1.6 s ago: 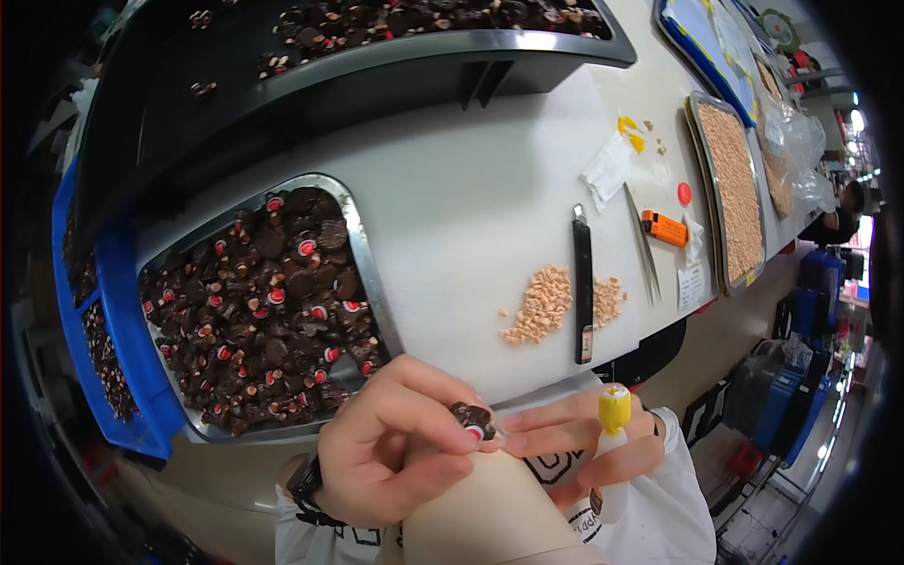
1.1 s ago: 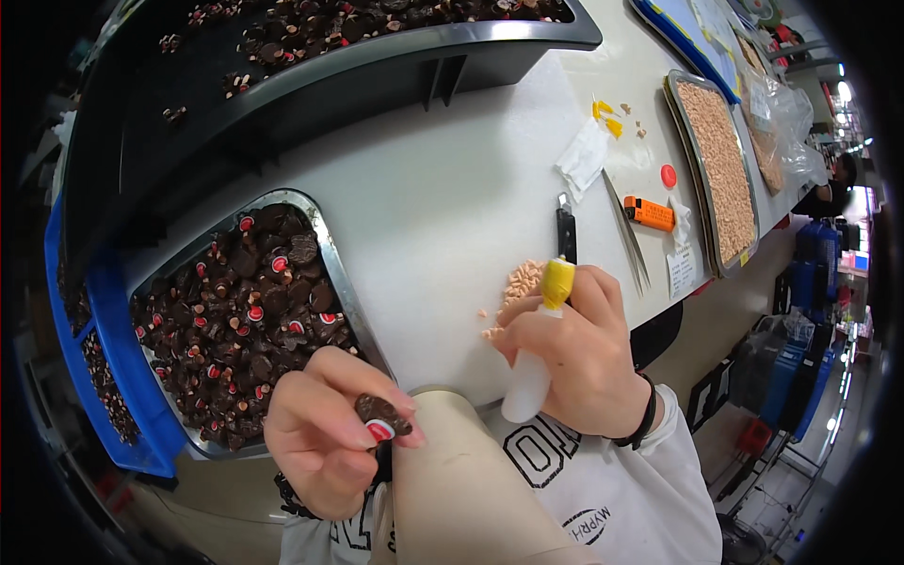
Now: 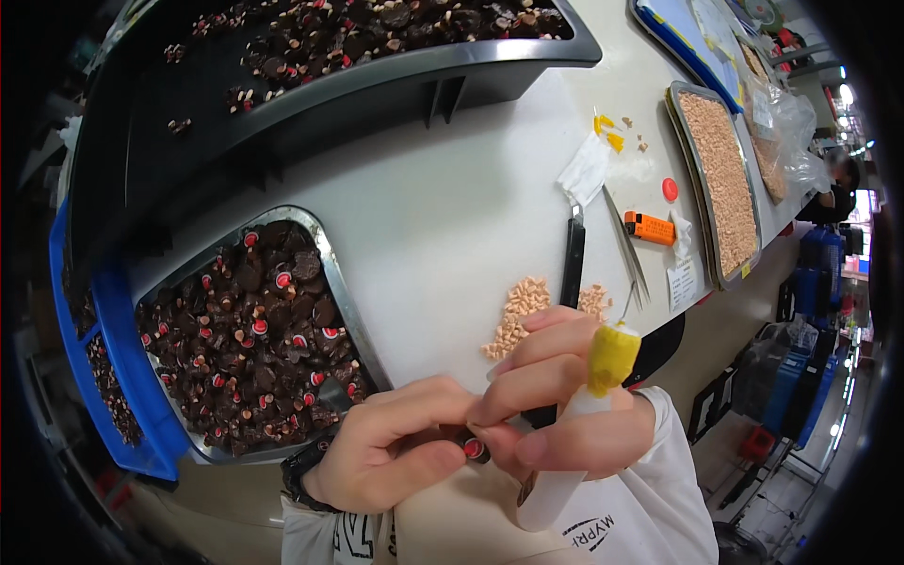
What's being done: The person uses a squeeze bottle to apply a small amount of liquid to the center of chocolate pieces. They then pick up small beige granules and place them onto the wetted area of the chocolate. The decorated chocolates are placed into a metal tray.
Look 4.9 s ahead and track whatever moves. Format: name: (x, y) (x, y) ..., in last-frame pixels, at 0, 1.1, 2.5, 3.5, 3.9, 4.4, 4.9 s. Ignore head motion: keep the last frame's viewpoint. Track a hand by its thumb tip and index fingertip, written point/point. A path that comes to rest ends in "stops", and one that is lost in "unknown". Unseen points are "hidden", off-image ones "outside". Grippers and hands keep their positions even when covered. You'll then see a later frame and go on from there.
squeeze bottle with yellow cap: (579, 431) (592, 413) (576, 437) (655, 329) (670, 348) (579, 423) (575, 441)
chocolate piece with red label: (473, 445) (470, 435) (456, 427) (443, 428) (456, 433) (470, 428) (463, 439)
left hand: (457, 457)/(480, 417) (459, 463)/(463, 383) (471, 467)/(423, 398) (462, 458)/(424, 404) (465, 466)/(438, 407) (468, 476)/(472, 392) (461, 487)/(479, 410)
right hand: (484, 441)/(510, 444) (506, 420)/(522, 423) (488, 441)/(497, 434) (625, 313)/(643, 302) (614, 321)/(647, 321) (494, 415)/(531, 433) (485, 424)/(526, 443)

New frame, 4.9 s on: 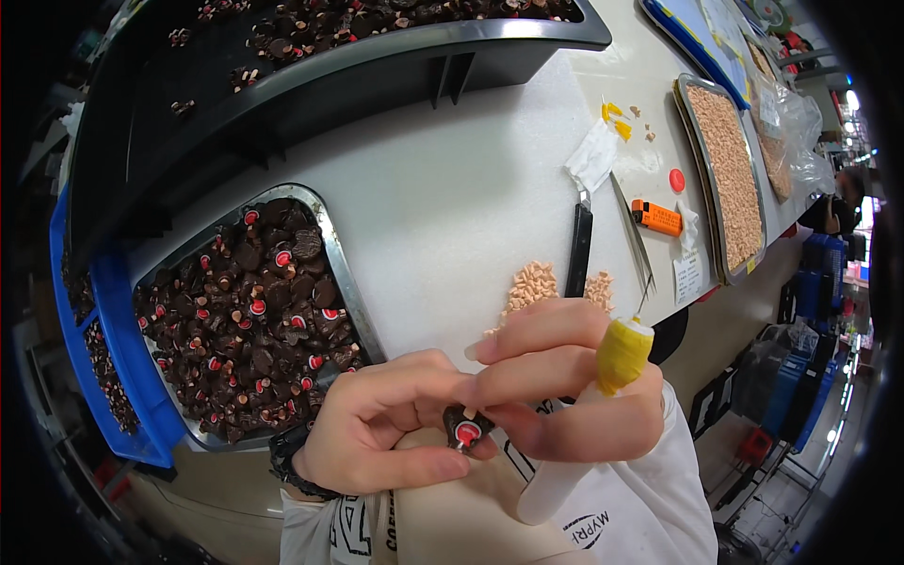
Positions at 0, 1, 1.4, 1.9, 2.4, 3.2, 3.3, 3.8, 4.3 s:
squeeze bottle with yellow cap: (583, 431) (578, 435) (573, 435) (563, 424) (578, 432) (570, 426) (571, 425) (590, 437) (608, 445)
chocolate piece with red label: (466, 428) (457, 414) (453, 411) (440, 386) hidden hidden hidden hidden hidden
chocolate piece with red label: hidden hidden hidden hidden hidden (294, 382) (292, 379) (300, 454) (396, 398)
left hand: (463, 478)/(483, 398) (464, 456)/(433, 373) (460, 451)/(429, 372) (470, 411)/(409, 347) (135, 439)/(104, 407) (305, 368)/(298, 336) (300, 368)/(292, 335) (315, 489)/(284, 405) (383, 439)/(414, 351)
right hand: (489, 412)/(532, 431) (508, 441)/(520, 422) (505, 435)/(518, 419) (485, 406)/(526, 416) (483, 412)/(531, 414) (483, 429)/(526, 419) (479, 428)/(528, 419) (512, 449)/(514, 428) (520, 455)/(524, 444)

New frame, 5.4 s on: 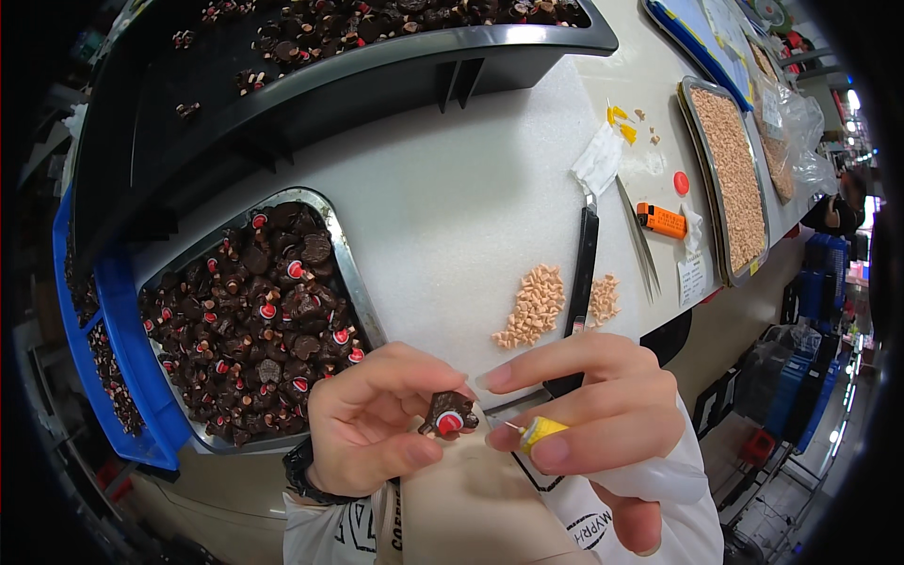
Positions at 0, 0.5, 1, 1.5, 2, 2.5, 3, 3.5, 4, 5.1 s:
squeeze bottle with yellow cap: (621, 466) (615, 458) (622, 457) (701, 450) (586, 347) (576, 347) (658, 398) (601, 428) (723, 413) (685, 412)
chocolate piece with red label: (449, 415) (454, 419) (450, 417) (430, 407) (455, 426) (460, 424) (471, 414) (477, 423) (443, 412) (470, 413)
left hand: (431, 455)/(433, 362) (434, 457)/(442, 364) (437, 453)/(424, 366) (420, 448)/(402, 357) (444, 465)/(433, 373) (442, 459)/(443, 372) (460, 450)/(463, 371) (467, 447)/(486, 390) (453, 452)/(422, 361) (475, 461)/(473, 377)
right hand: (543, 456)/(524, 455) (655, 535)/(524, 438) (658, 526)/(527, 432) (611, 473)/(584, 418) (567, 350)/(569, 328) (568, 343)/(561, 325) (584, 397)/(591, 394) (525, 459)/(547, 452) (629, 395)/(674, 390) (601, 393)/(629, 388)

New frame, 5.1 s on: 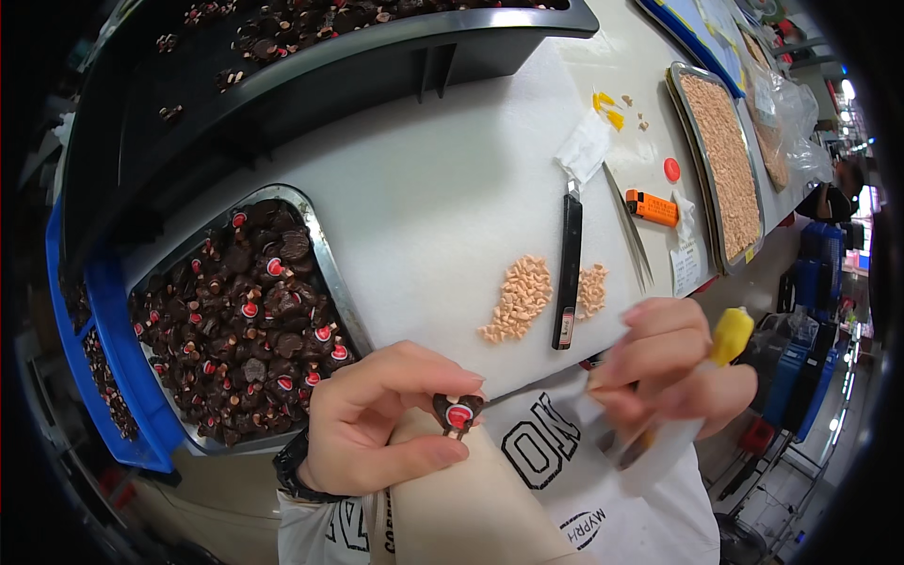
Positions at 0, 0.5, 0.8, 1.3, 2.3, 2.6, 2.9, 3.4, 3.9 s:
squeeze bottle with yellow cap: (681, 410) (564, 430) (568, 433) (563, 427) (564, 428) (556, 424) stops
chocolate piece with red label: (456, 412) (475, 410) (476, 413) (466, 407) (457, 413) (448, 412) (445, 402) stops
left hand: (462, 462)/(458, 375) (467, 454)/(475, 365) (470, 453)/(479, 367) (456, 452)/(467, 365) (480, 452)/(455, 388) (473, 437)/(450, 397) (468, 424)/(443, 389) (465, 429)/(442, 391) (466, 430)/(436, 379)
right hand: (593, 389)/(621, 386) (508, 411)/(519, 409) (509, 408)/(529, 422) (524, 414)/(520, 401) (515, 429)/(520, 417) (508, 424)/(509, 403) (505, 426)/(502, 404) (502, 429)/(513, 407) (499, 425)/(510, 411)

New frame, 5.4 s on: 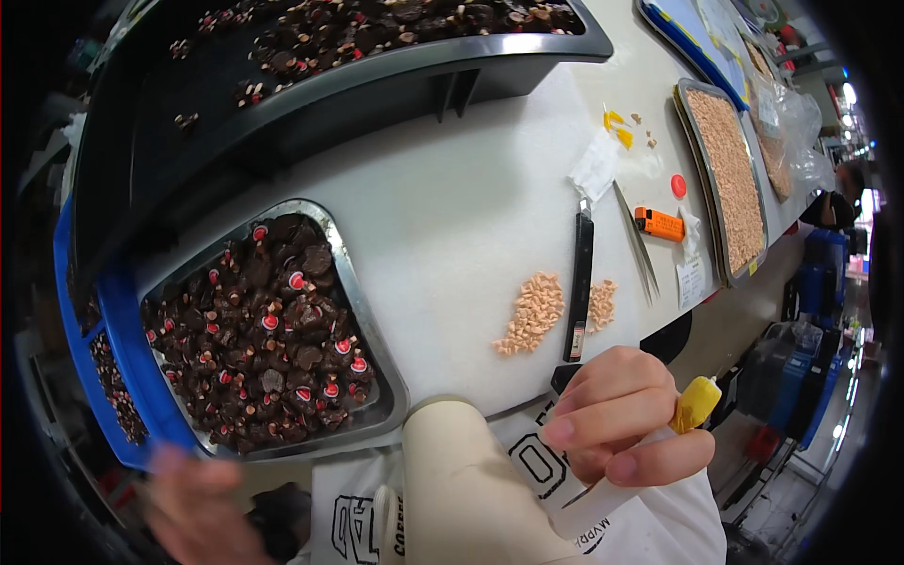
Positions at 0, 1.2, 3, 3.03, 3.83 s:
squeeze bottle with yellow cap: (636, 463) (635, 444) (629, 439) (628, 439) (630, 466)
chocolate piece with red label: hidden hidden (275, 411) (277, 429) (454, 430)
left hand: outside/(173, 483) outside (286, 413)/(268, 409) (301, 435)/(282, 432) (442, 460)/(448, 391)
right hand: (561, 444)/(600, 452) (559, 418)/(595, 430) (550, 416)/(580, 430) (550, 417)/(580, 432) (665, 518)/(550, 459)

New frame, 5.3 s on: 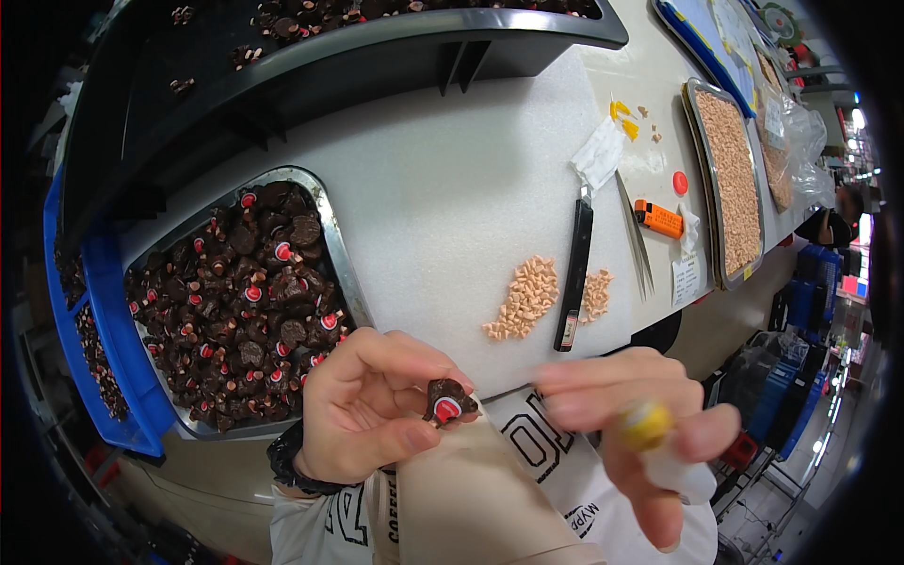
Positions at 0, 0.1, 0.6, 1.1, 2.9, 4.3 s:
squeeze bottle with yellow cap: (671, 455) (704, 422) (600, 318) (578, 317) (603, 393) (633, 299)
chocolate piece with red label: (448, 403) (445, 401) (446, 400) (449, 402) (473, 406) (454, 396)
left hand: (432, 432)/(432, 361) (430, 433)/(432, 363) (429, 428)/(429, 364) (433, 428)/(432, 365) (453, 420)/(484, 368) (449, 429)/(451, 365)
right hand: (660, 502)/(630, 434) (661, 458)/(664, 408) (582, 320)/(578, 302) (567, 320)/(559, 295) (495, 428)/(580, 414) (620, 291)/(629, 278)

